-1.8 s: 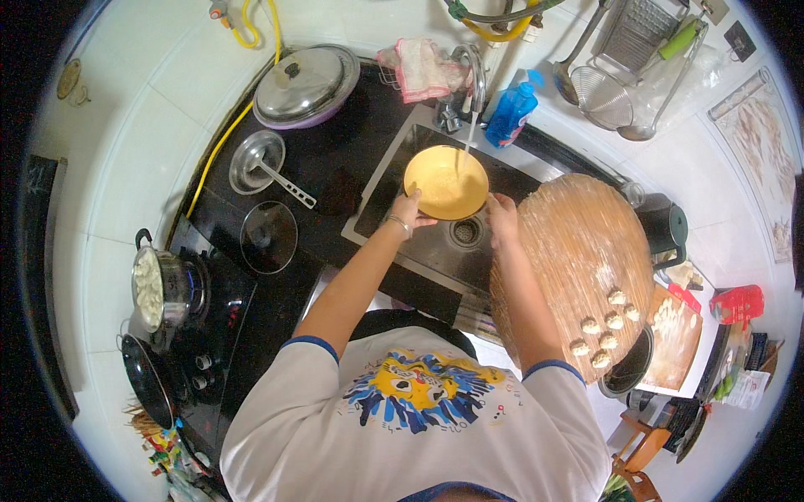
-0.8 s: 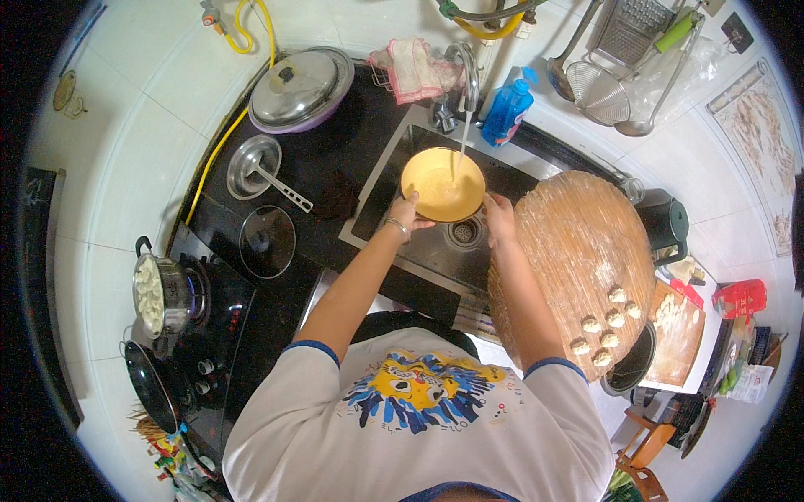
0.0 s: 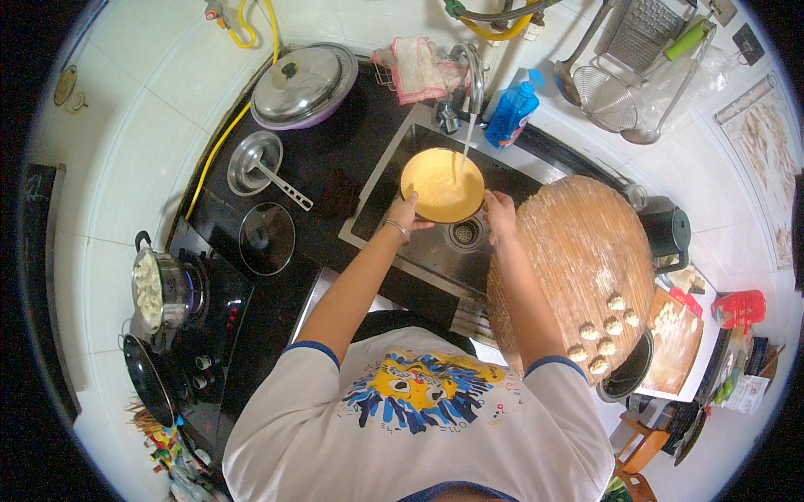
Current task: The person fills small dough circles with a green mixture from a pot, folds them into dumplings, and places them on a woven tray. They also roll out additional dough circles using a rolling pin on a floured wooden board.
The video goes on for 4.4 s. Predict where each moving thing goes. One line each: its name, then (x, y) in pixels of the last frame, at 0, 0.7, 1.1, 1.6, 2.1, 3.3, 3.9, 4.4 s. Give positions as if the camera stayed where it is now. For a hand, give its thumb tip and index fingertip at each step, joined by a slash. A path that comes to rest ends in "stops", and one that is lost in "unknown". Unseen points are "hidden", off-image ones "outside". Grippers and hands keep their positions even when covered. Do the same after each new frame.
yellow bowl: (442, 184) (441, 186) (441, 185) (439, 179) (413, 201) (121, 336) (114, 318) (210, 301)
left hand: (416, 191)/(419, 194) (414, 193)/(418, 194) (413, 191)/(417, 192) (413, 185)/(415, 190) (389, 206)/(396, 210) (114, 342)/(123, 342) (109, 331)/(119, 329) (201, 311)/(213, 304)
right hand: (487, 190)/(493, 191) (489, 179)/(497, 182) (494, 156)/(496, 158) (492, 124)/(486, 127) (500, 118)/(494, 122) (318, 248)/(320, 247) (337, 257)/(337, 254) (376, 255)/(374, 253)

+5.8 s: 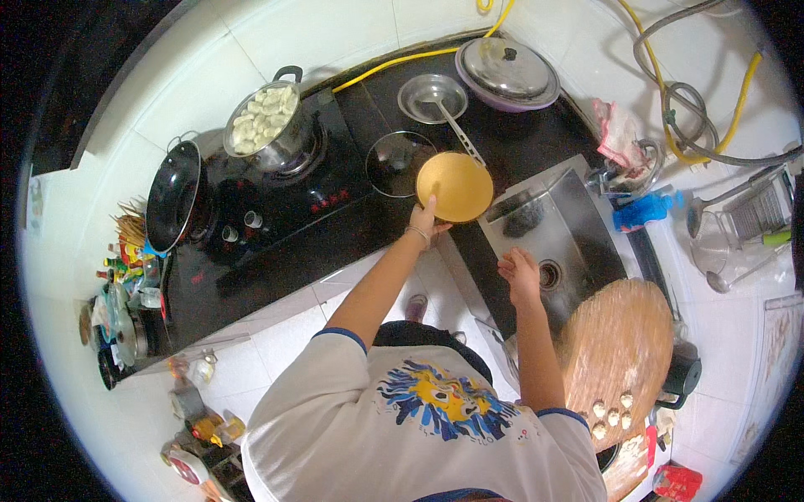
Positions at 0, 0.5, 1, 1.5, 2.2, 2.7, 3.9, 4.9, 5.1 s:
dough wrapper (dumpling): hidden hidden hidden (642, 472) (642, 472) (642, 472) (615, 496) (553, 475) (554, 471)
left hand: (431, 194)/(437, 200) (441, 250)/(449, 257) (535, 343)/(543, 351) (564, 475)/(560, 474) (591, 490)/(588, 486) (607, 483)/(606, 479) (602, 494)/(609, 481) (555, 467)/(559, 463) (556, 463)/(560, 460)
right hand: (514, 250)/(511, 249) (531, 263)/(529, 258) (572, 389)/(574, 377) outside/(556, 498) outside (623, 487)/(623, 485) (616, 495)/(618, 489) (578, 460)/(576, 457) (581, 460)/(581, 456)

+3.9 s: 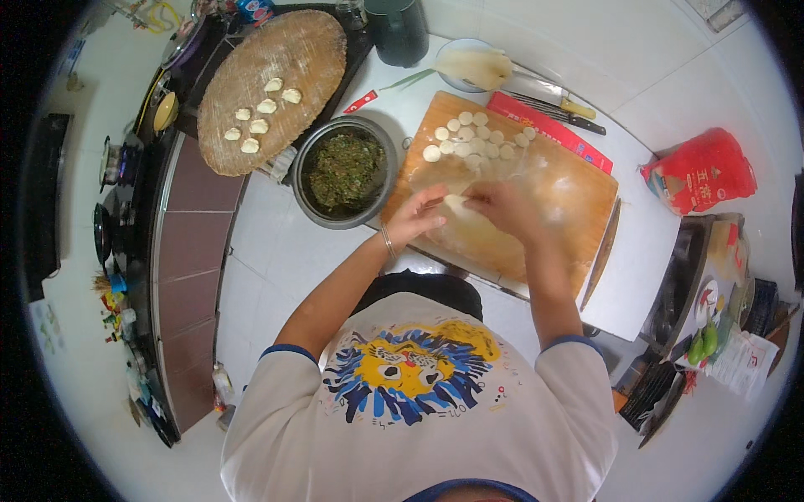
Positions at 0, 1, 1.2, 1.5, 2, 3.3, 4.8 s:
dough wrapper (dumpling): (455, 202) (293, 213) (294, 209) (302, 204) (305, 206) (328, 195) (317, 181)
metal fork: hidden hidden (374, 196) (357, 194) (352, 205) (363, 197) (345, 180)
left hand: (440, 216)/(445, 192) (291, 203)/(307, 201) (293, 199)/(308, 197) (301, 195)/(312, 191) (302, 196)/(314, 192) (310, 164)/(341, 179) (301, 156)/(330, 165)
right hand: (471, 203)/(471, 195) (383, 196)/(387, 196) (384, 193)/(388, 190) (368, 193)/(375, 196) (365, 213)/(366, 210) (375, 209)/(376, 206) (358, 197)/(362, 199)

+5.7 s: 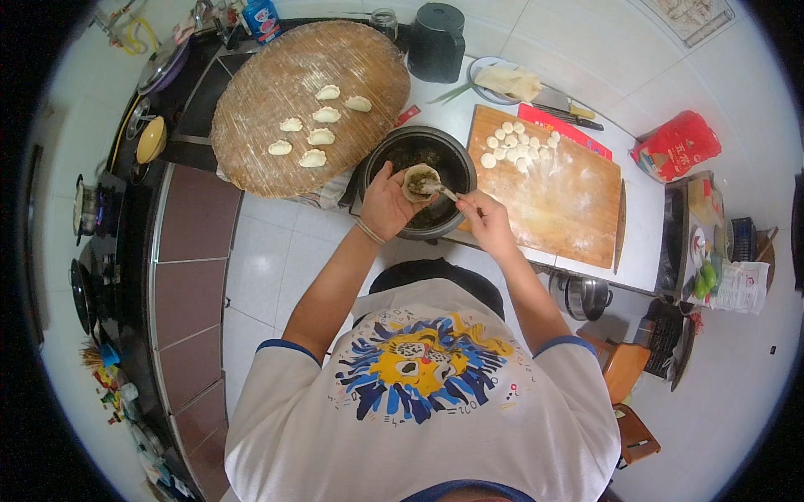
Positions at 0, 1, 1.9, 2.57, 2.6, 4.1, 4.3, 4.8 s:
dough wrapper (dumpling): (421, 183) (413, 183) (410, 181) (411, 182) (411, 183) (441, 196) (444, 197) (436, 197)
metal fork: (442, 190) (459, 182) (459, 164) (448, 190) (451, 187) hidden hidden hidden
left hand: (386, 162)/(425, 167) (379, 164)/(417, 165) (373, 162)/(414, 163) (379, 166)/(415, 165) (379, 166)/(415, 166) (400, 172)/(445, 177) (405, 174)/(449, 179) (420, 185)/(442, 180)
right hand: (462, 202)/(464, 204) (479, 191)/(484, 200) (484, 174)/(492, 181) (470, 195)/(477, 200) (472, 194)/(479, 199) (458, 222)/(455, 212) (469, 216)/(471, 205) (451, 228)/(448, 218)

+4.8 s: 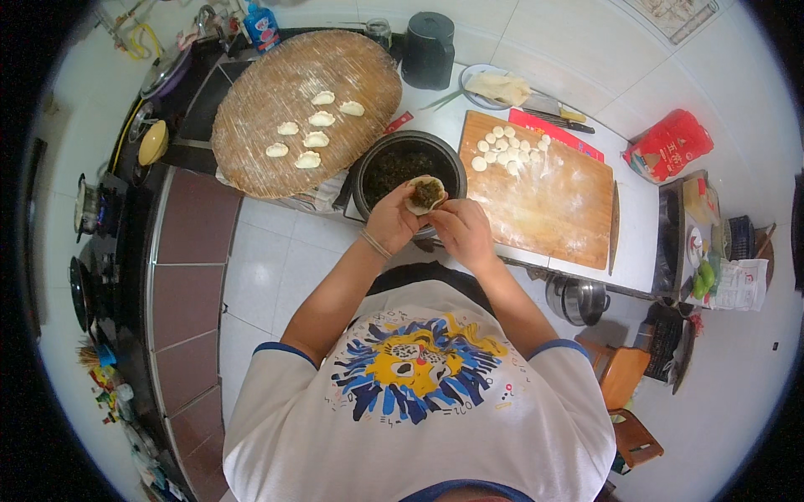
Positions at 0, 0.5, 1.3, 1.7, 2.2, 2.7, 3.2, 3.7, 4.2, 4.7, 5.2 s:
dough wrapper (dumpling): (425, 195) (427, 198) (420, 201) (427, 194) (430, 199) (431, 200) (433, 200) (433, 205) (435, 207) (439, 208) (438, 192)
left hand: (409, 184)/(430, 179) (416, 186)/(432, 186) (406, 176)/(431, 189) (396, 174)/(427, 182) (404, 177)/(433, 187) (410, 180)/(437, 188) (415, 181)/(439, 190) (416, 183)/(438, 193) (419, 185)/(441, 194) (423, 178)/(443, 191) (413, 170)/(444, 177)
right hand: (439, 224)/(435, 213) (438, 221)/(433, 210) (434, 199)/(435, 189) (453, 194)/(456, 179) (450, 202)/(457, 192) (450, 205)/(453, 193) (453, 200)/(454, 189) (452, 203)/(452, 199) (452, 208)/(451, 201) (456, 201)/(454, 197) (453, 199)/(455, 185)

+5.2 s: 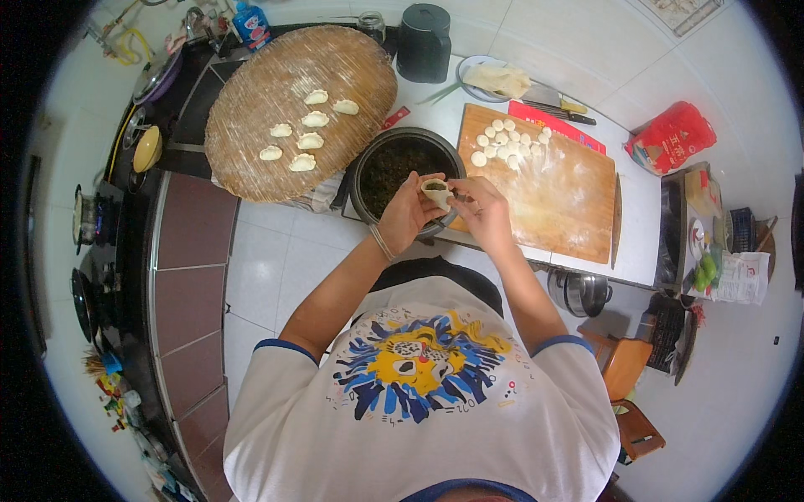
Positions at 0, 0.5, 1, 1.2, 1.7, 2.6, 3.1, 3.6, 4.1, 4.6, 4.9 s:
dough wrapper (dumpling): (437, 193) (439, 199) (440, 205) (442, 205) (441, 210) (443, 216) (444, 214) (445, 212) (438, 185) (471, 192) (480, 194)
left hand: (411, 171)/(443, 177) (421, 180)/(447, 184) (425, 184)/(448, 190) (424, 184)/(448, 190) (428, 185)/(450, 194) (425, 182)/(458, 195) (422, 181)/(459, 199) (419, 175)/(457, 192) (401, 160)/(448, 164) (437, 166)/(479, 171) (449, 165)/(491, 174)
right hand: (453, 200)/(455, 186) (449, 203)/(452, 190) (452, 203)/(450, 191) (451, 202)/(451, 186) (449, 208)/(449, 199) (452, 207)/(449, 201) (452, 203)/(449, 194) (456, 204)/(445, 191) (465, 201)/(460, 189) (486, 203)/(492, 200) (510, 210)/(509, 199)

